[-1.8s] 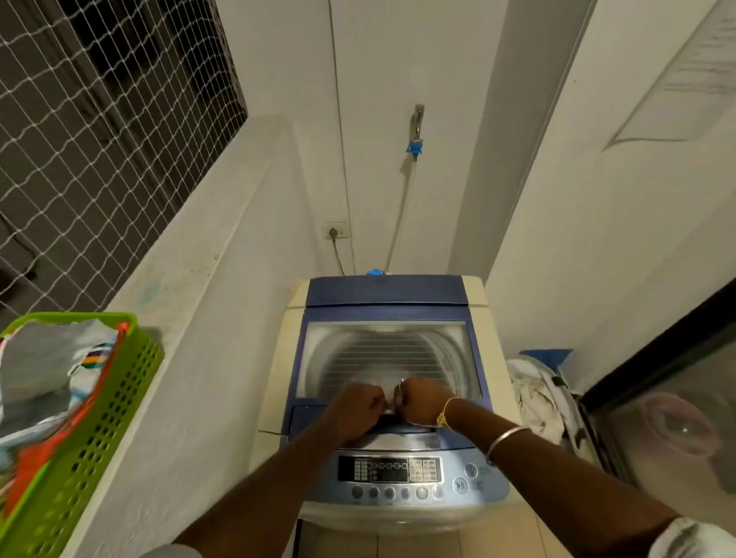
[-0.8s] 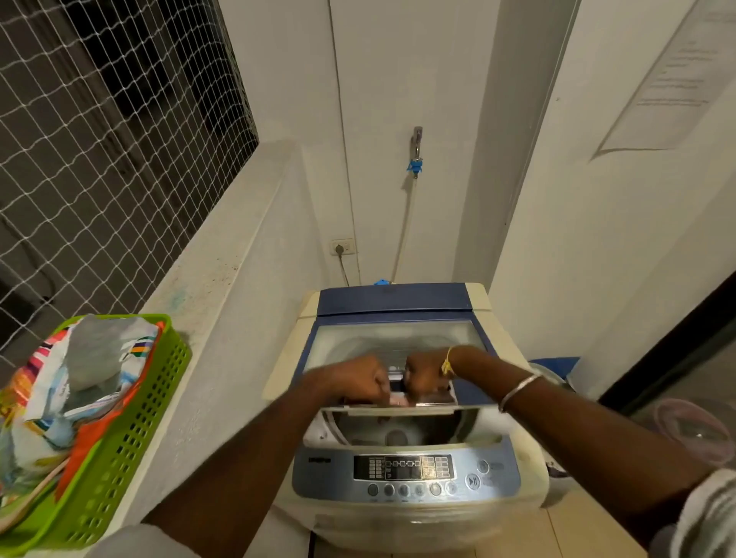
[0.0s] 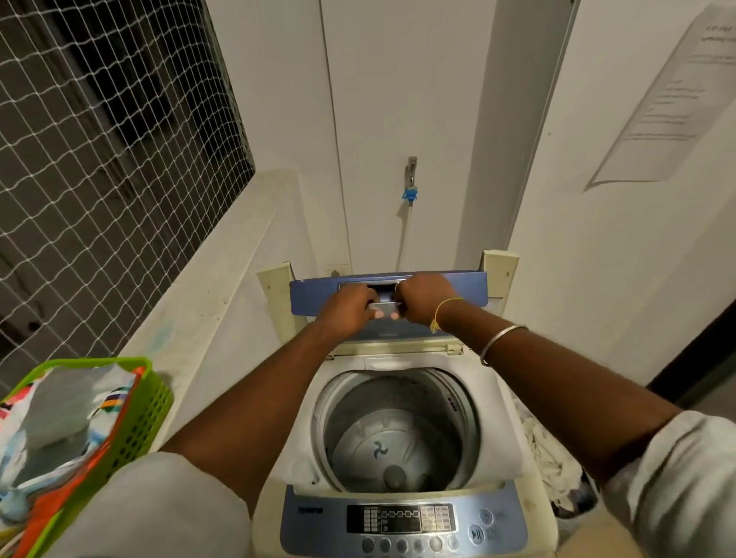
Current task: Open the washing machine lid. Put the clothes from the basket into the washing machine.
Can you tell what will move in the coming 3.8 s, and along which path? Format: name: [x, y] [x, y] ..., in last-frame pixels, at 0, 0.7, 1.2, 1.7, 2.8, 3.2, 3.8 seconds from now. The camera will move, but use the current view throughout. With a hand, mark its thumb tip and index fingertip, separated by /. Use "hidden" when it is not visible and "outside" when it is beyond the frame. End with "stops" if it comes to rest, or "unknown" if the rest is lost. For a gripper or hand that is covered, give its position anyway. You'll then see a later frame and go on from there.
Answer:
cream garment: [552, 463] [552, 463] [552, 463] [552, 463] [552, 463] [552, 463] [544, 439]
left hand: [377, 312]/[376, 309] [364, 303]/[373, 298] [370, 320]/[381, 297] [373, 409]/[373, 385] [515, 401]/[512, 396] [584, 392]/[582, 389] [543, 420]/[540, 425]
right hand: [399, 309]/[406, 304] [403, 305]/[404, 299] [411, 329]/[396, 296] [401, 405]/[402, 374] [531, 406]/[525, 399] [596, 406]/[588, 403] [555, 444]/[555, 426]

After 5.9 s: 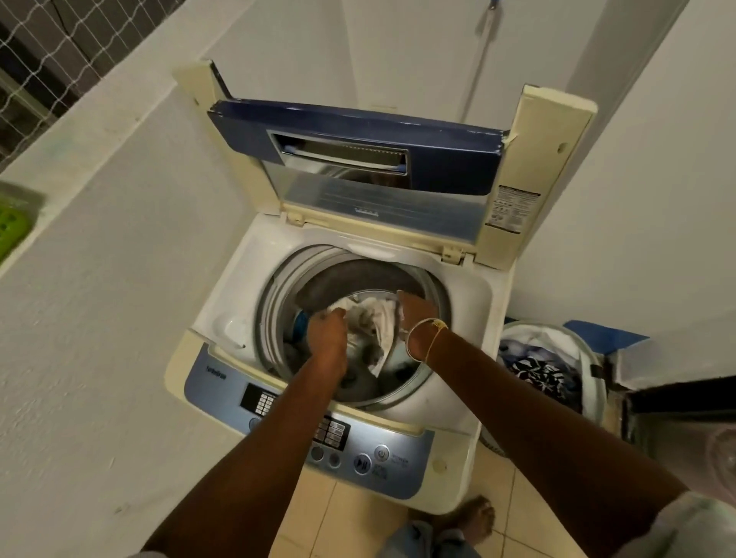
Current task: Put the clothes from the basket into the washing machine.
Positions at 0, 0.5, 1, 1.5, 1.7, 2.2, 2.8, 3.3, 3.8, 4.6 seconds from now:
black and white patterned garment: [541, 375] [541, 375] [541, 375] [526, 385] [525, 384] [599, 345] [481, 265] [352, 317] [371, 322] hidden
left hand: [343, 308]/[348, 307] [545, 277]/[544, 277] [553, 349]/[553, 355] [503, 386]/[503, 384] [506, 389]/[504, 381] [583, 390]/[559, 350] [428, 250]/[430, 240] [335, 298]/[330, 302] [428, 273]/[429, 274] [534, 363]/[529, 363]

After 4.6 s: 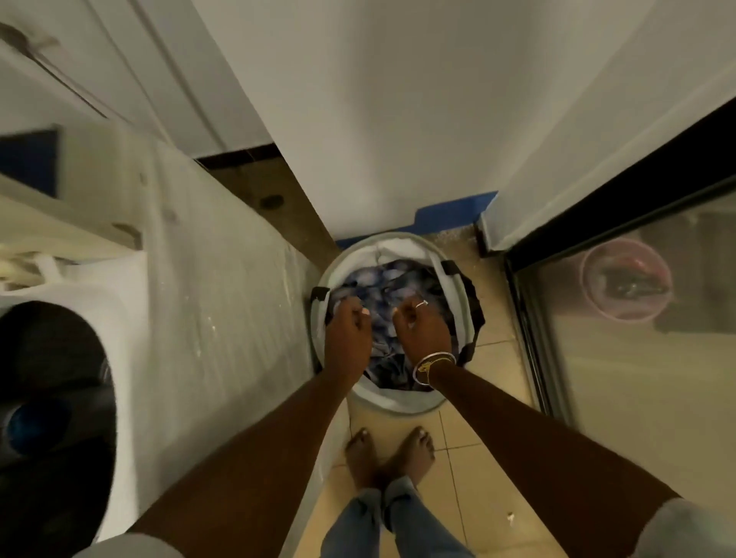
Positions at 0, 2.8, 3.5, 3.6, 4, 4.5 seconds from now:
blue plaid shirt: [382, 308] [47, 418] [45, 405] stops
dark olive shirt with white lettering: hidden [269, 290] [224, 299] [223, 301] [136, 348] [128, 388]
left hand: [364, 310]/[361, 309] outside [130, 406]/[68, 320] [116, 407]/[80, 332] outside outside
right hand: [395, 309]/[400, 306] outside [55, 431]/[66, 333] [72, 436]/[96, 337] outside outside

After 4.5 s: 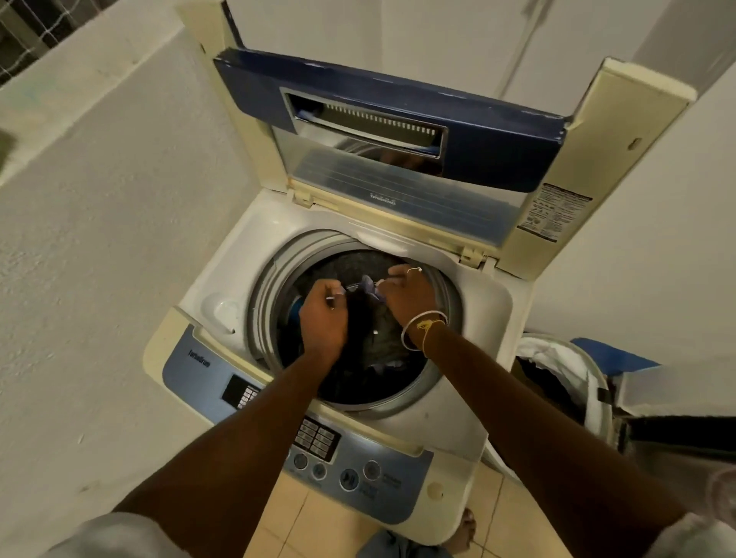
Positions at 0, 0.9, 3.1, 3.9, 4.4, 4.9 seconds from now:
khaki patterned shirt: [555, 405] [555, 405] [450, 278] [376, 326] [376, 326] hidden
left hand: [341, 288]/[342, 286] [597, 354]/[593, 354] [464, 315]/[416, 282] [566, 296]/[565, 290] [577, 364]/[576, 359] [511, 411]/[510, 397]
right hand: [379, 281]/[386, 272] [627, 368]/[622, 371] [492, 305]/[500, 290] [570, 298]/[568, 297] [611, 387]/[611, 387] [522, 425]/[541, 419]

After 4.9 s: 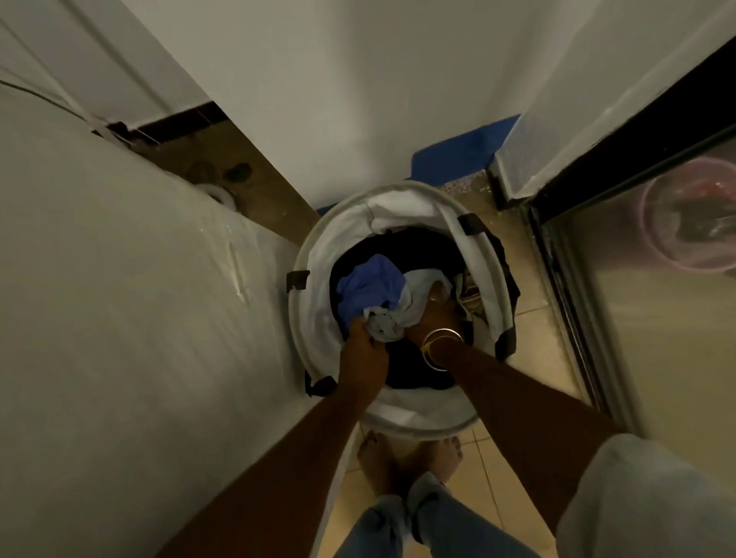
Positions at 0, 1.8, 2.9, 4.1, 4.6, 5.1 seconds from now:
bunch of blue, grey and navy clothes: [389, 299] outside outside stops
black garment: [408, 251] [408, 251] [408, 251] [409, 327] [407, 295] hidden

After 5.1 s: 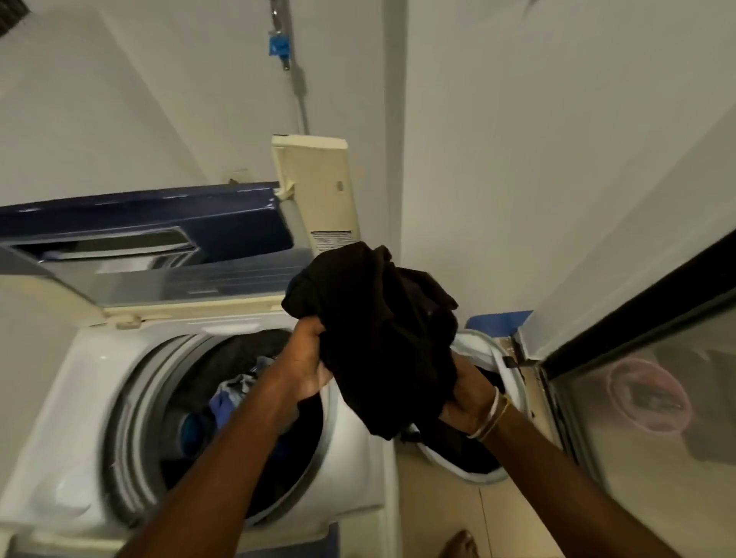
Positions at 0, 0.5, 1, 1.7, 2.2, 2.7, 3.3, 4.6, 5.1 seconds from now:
black garment: [379, 334] [272, 380] [318, 388] [297, 402] [238, 432] [232, 398] stops
black garment: [460, 443] [460, 443] [460, 443] [460, 443] [460, 443] [460, 443] [460, 443] [486, 353] hidden
left hand: [336, 311]/[355, 311] [196, 397]/[203, 400] [298, 386]/[302, 360] [313, 407]/[315, 385] [188, 422]/[192, 399] [376, 323]/[381, 313] [460, 370]/[455, 368] [482, 335]/[485, 330] unknown
right hand: [433, 354]/[401, 342] [240, 405]/[256, 387] [244, 465]/[255, 426] [304, 377]/[308, 369] [224, 408]/[224, 379] [384, 332]/[380, 325] [464, 383]/[467, 376] [522, 364]/[494, 374] unknown

